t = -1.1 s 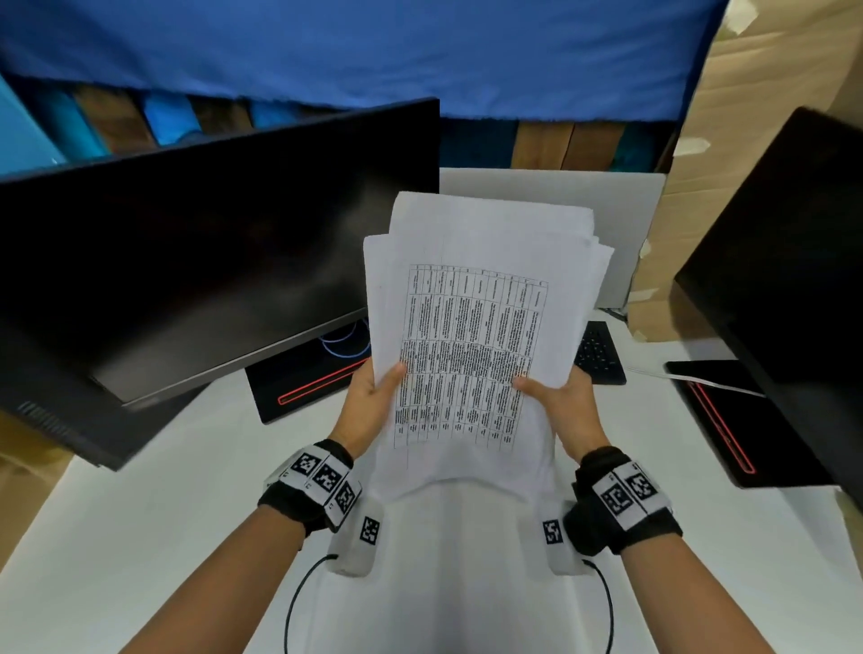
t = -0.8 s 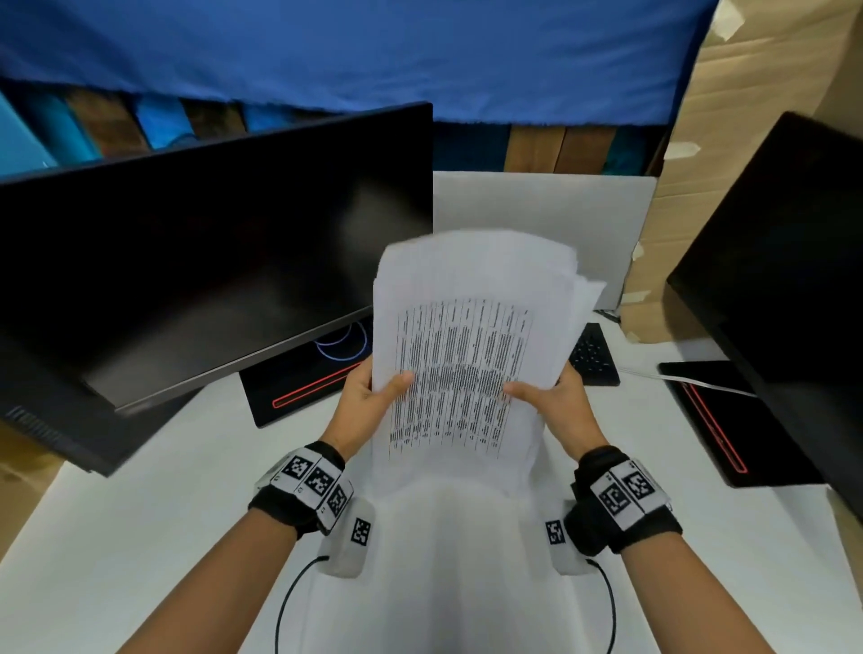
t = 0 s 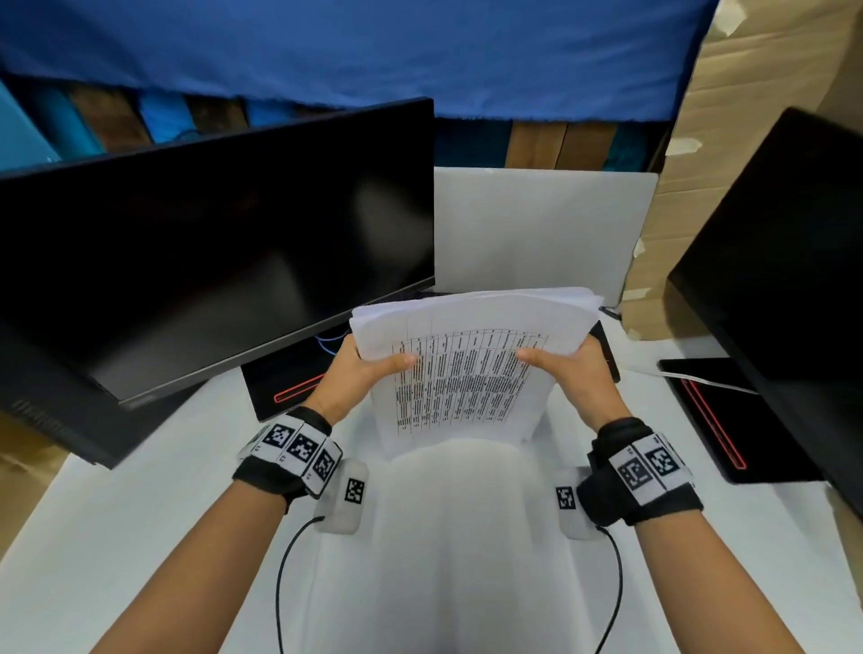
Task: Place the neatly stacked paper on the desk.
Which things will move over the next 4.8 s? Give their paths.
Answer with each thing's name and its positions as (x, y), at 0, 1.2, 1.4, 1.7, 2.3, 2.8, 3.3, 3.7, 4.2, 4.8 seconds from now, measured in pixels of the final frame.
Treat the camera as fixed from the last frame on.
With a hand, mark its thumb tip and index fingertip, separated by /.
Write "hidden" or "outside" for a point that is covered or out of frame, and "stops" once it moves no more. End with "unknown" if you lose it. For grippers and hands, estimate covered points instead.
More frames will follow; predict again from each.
stack of printed white paper: (467, 376) (464, 365) (461, 374) (459, 372) (457, 376) (450, 373) (453, 354) (452, 371) (451, 371) (404, 427)
left hand: (422, 359)/(419, 322) (411, 328)/(414, 300) (410, 337)/(411, 306) (411, 335)/(415, 309) (413, 329)/(419, 308) (399, 326)/(406, 308) (409, 340)/(405, 315) (404, 354)/(404, 335) (405, 387)/(400, 363) (362, 427)/(364, 413)
right hand: (516, 352)/(528, 321) (518, 329)/(527, 307) (514, 325)/(530, 298) (516, 292)/(550, 244) (425, 329)/(437, 268) (532, 306)/(522, 297) (516, 337)/(511, 317) (508, 352)/(503, 331) (494, 396)/(493, 381) (449, 435)/(451, 417)

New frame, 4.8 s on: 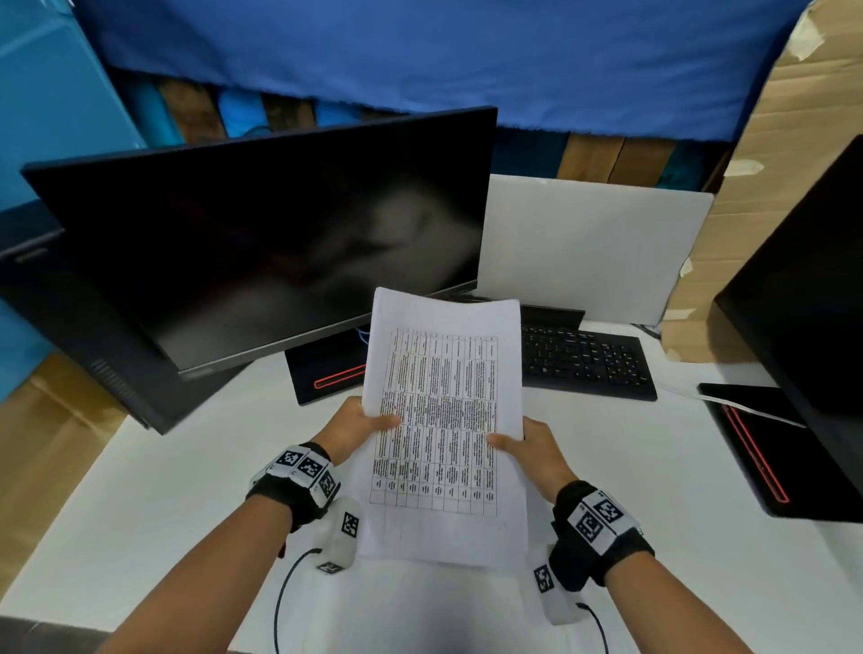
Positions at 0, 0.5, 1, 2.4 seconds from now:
stack of printed white paper: (442, 422) (402, 470) (398, 469) (386, 468)
left hand: (403, 417)/(404, 405) (355, 454)/(355, 444) (344, 451)/(342, 451) (329, 455)/(328, 444)
right hand: (486, 434)/(488, 417) (437, 476)/(443, 465) (430, 482)/(440, 473) (421, 478)/(457, 453)

